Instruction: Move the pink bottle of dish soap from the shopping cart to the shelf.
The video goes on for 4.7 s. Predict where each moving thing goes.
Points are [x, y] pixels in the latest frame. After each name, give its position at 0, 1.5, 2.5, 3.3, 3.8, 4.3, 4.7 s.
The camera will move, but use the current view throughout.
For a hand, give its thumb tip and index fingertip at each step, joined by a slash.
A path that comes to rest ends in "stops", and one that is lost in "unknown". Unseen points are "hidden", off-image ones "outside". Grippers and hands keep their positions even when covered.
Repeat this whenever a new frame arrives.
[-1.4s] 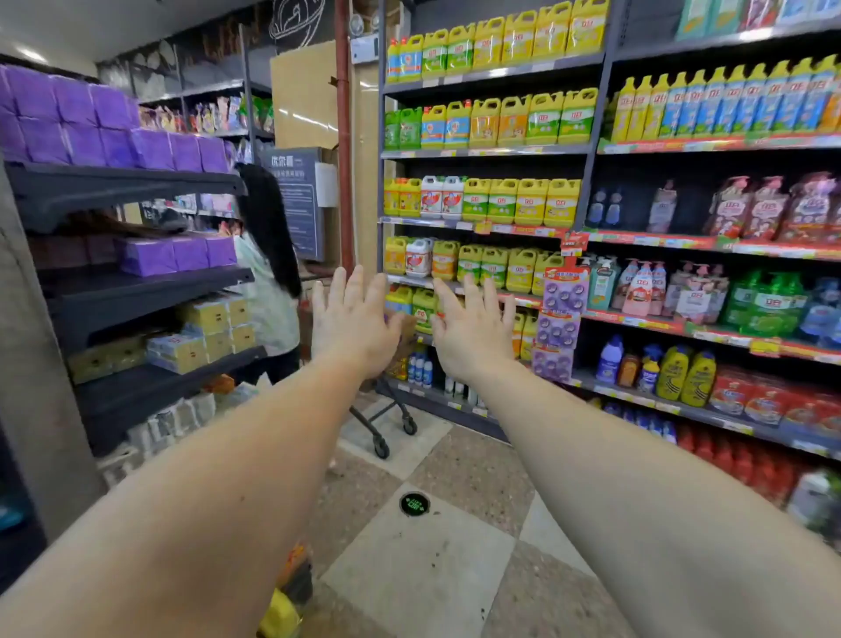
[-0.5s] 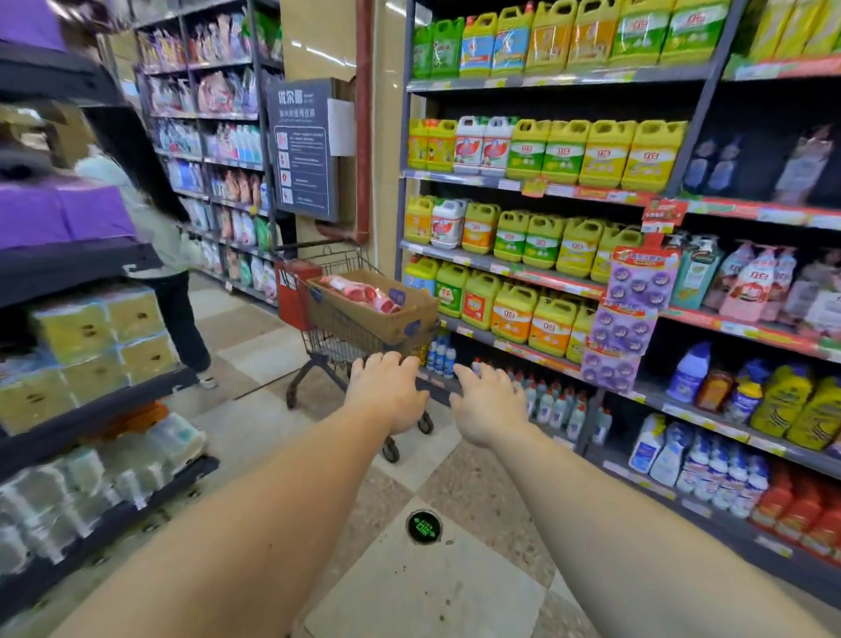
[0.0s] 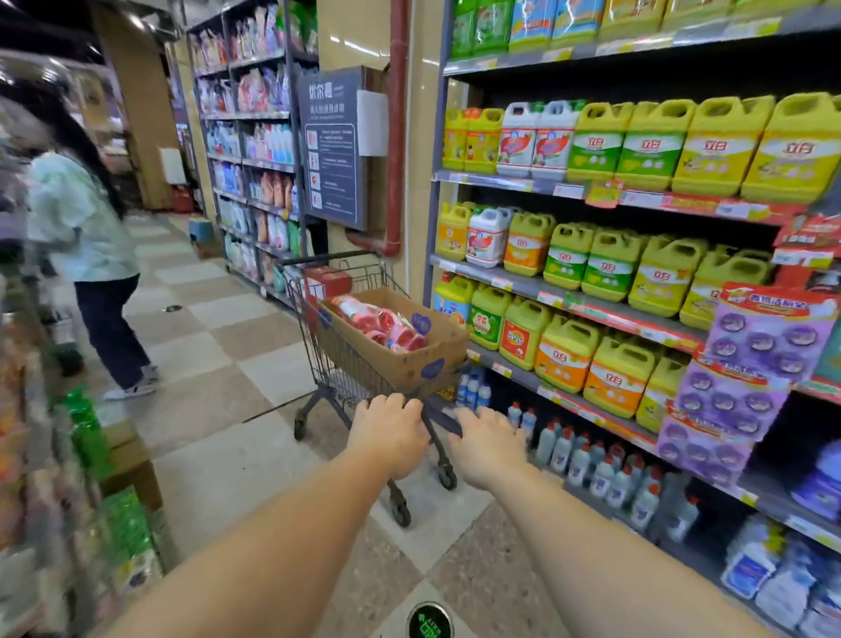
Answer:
pink pump bottle of dish soap: [360, 316] [360, 316] [356, 309] [412, 259] [560, 260] [833, 282] outside
left hand: [428, 426]/[416, 408] [361, 299]/[350, 299] [361, 305]/[358, 310] [395, 286]/[403, 280] [527, 306]/[544, 295] [753, 344]/[791, 328] outside
right hand: [450, 427]/[455, 413] [381, 298]/[382, 292] [363, 312]/[363, 310] [404, 274]/[413, 267] [537, 281]/[557, 269] [785, 318]/[820, 299] outside

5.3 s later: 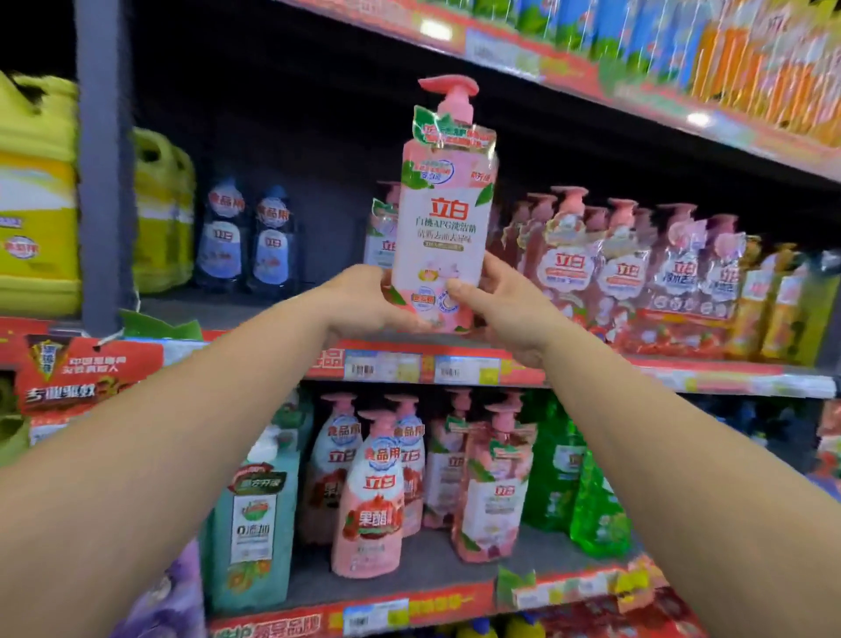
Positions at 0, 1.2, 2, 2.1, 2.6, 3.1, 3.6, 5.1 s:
pink pump bottle of dish soap: [443, 218] [438, 261] [439, 261] [439, 261] [435, 260] [435, 261] [442, 246] [442, 246]
left hand: [428, 330]/[426, 307] [399, 321]/[402, 302] [409, 328]/[383, 313] [412, 328]/[384, 314] [410, 332]/[386, 315] [410, 332]/[387, 316] [396, 302]/[369, 273] unknown
right hand: [449, 287]/[447, 258] [425, 310]/[439, 301] [424, 304]/[439, 293] [425, 305]/[440, 294] [422, 302]/[450, 285] [423, 304]/[448, 285] [399, 289]/[412, 255] unknown

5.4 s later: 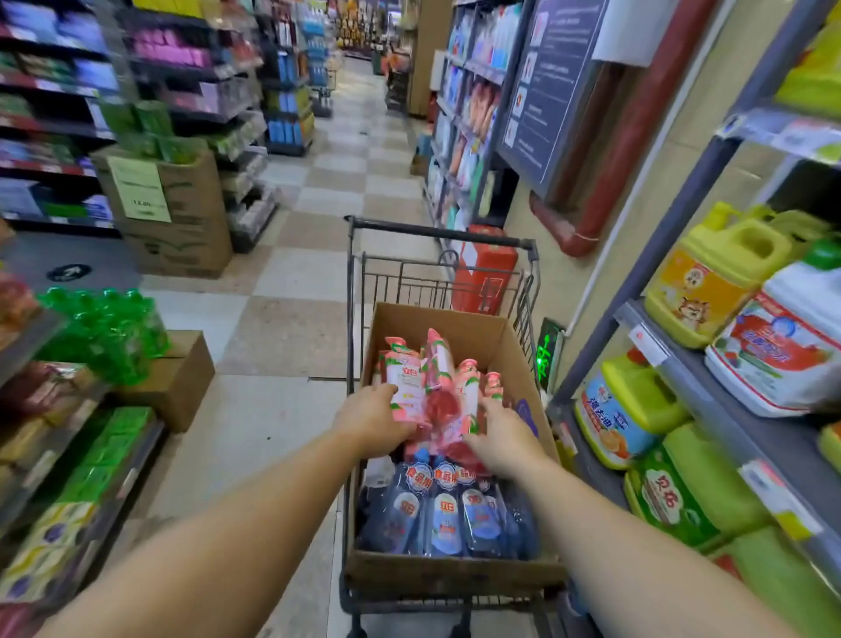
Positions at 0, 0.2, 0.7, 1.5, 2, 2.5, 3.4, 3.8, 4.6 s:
pink pump bottle of dish soap: [439, 376] [439, 376] [439, 366] [496, 355] outside hidden hidden hidden hidden
left hand: [429, 427]/[401, 395] [426, 381]/[400, 366] [457, 364]/[433, 380] [465, 372]/[486, 352] outside unknown
right hand: [463, 433]/[475, 402] [454, 410]/[472, 387] [462, 404]/[451, 381] [475, 382]/[498, 364] outside unknown

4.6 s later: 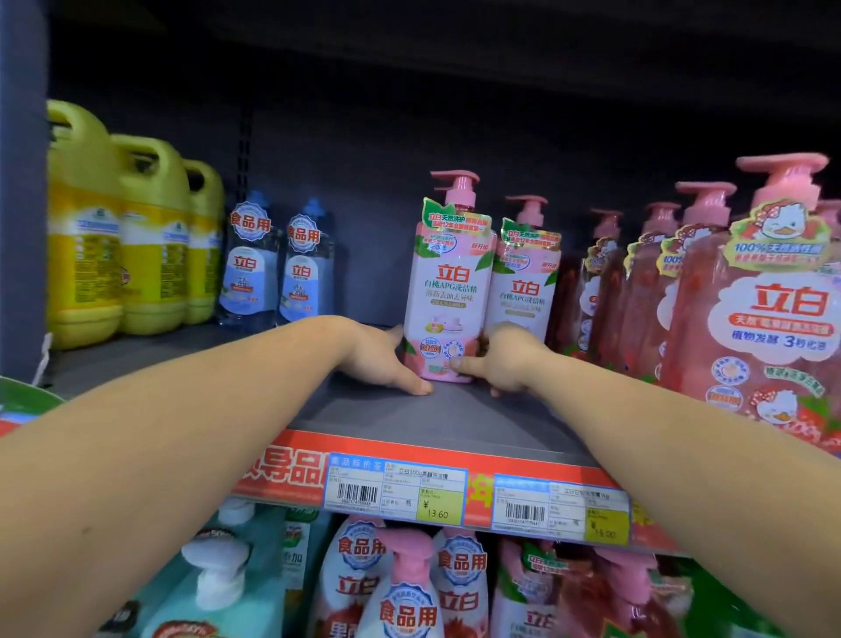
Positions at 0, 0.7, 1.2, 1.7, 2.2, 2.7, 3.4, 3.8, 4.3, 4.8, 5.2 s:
left hand: [430, 384]/[411, 326] [147, 341]/[122, 314] unknown
right hand: [448, 361]/[477, 366] [181, 320]/[225, 295] unknown

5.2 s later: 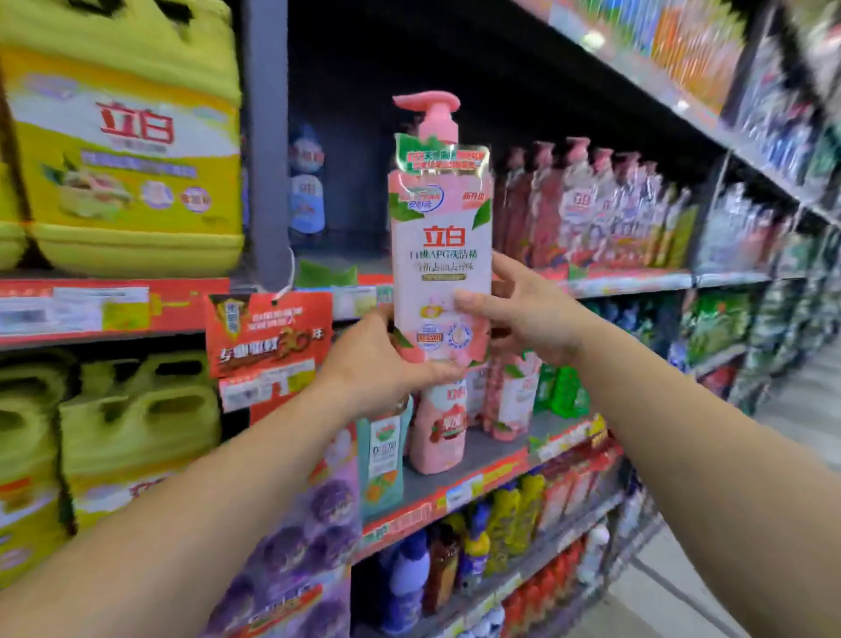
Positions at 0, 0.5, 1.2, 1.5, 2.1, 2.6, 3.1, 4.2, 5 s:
pink pump bottle of dish soap: [442, 250] [510, 164] [491, 201] [484, 204] [472, 202] [473, 203] hidden hidden hidden
left hand: [468, 372]/[433, 328] [504, 250]/[496, 227] [481, 259]/[452, 250] [494, 264]/[450, 255] [488, 266]/[447, 256] [490, 260]/[451, 253] [319, 288]/[244, 249] outside unknown
right hand: [453, 295]/[450, 262] [507, 198]/[503, 177] [491, 227]/[486, 212] [482, 226]/[477, 216] [460, 233]/[469, 224] [464, 224]/[480, 214] [295, 209]/[272, 154] outside unknown

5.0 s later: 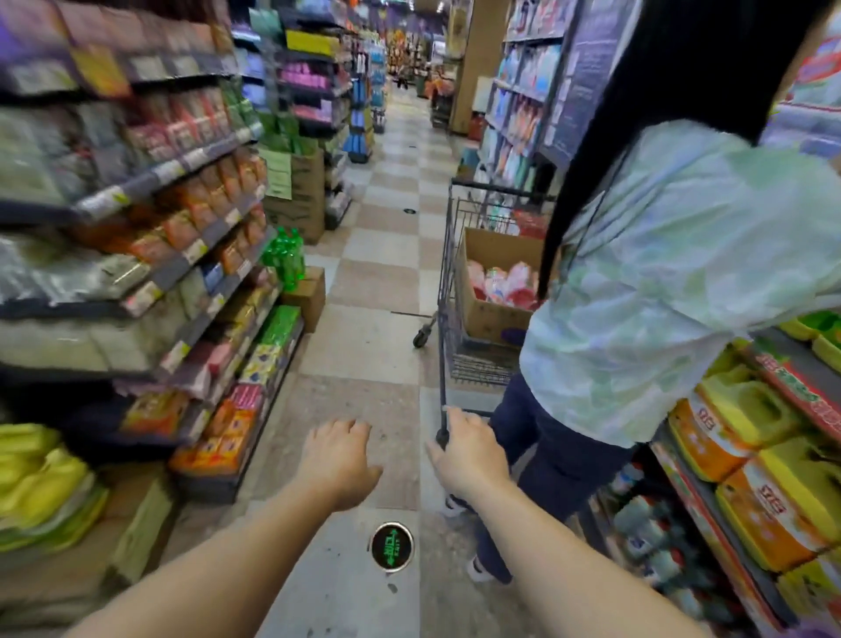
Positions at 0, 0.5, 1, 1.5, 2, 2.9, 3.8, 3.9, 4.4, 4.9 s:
pink pump bottle of dish soap: [518, 283] [518, 283] [518, 283] [518, 283] [518, 283] [512, 284] [524, 269] [525, 266] [530, 258] [530, 248]
left hand: [388, 457]/[371, 417] [306, 329]/[296, 303] [365, 235]/[357, 221] [437, 212]/[438, 204] [472, 226]/[478, 221] [499, 269]/[503, 273] [496, 269]/[506, 274] [498, 265]/[509, 270] [502, 260]/[516, 260] [494, 249]/[513, 251]
right hand: [430, 434]/[445, 404] [328, 318]/[348, 298] [384, 238]/[397, 230] [455, 222]/[472, 219] [490, 238]/[507, 239] [508, 276]/[530, 283] [514, 255]/[528, 262] [514, 253]/[528, 262] [515, 240]/[534, 253] [507, 234]/[529, 240]

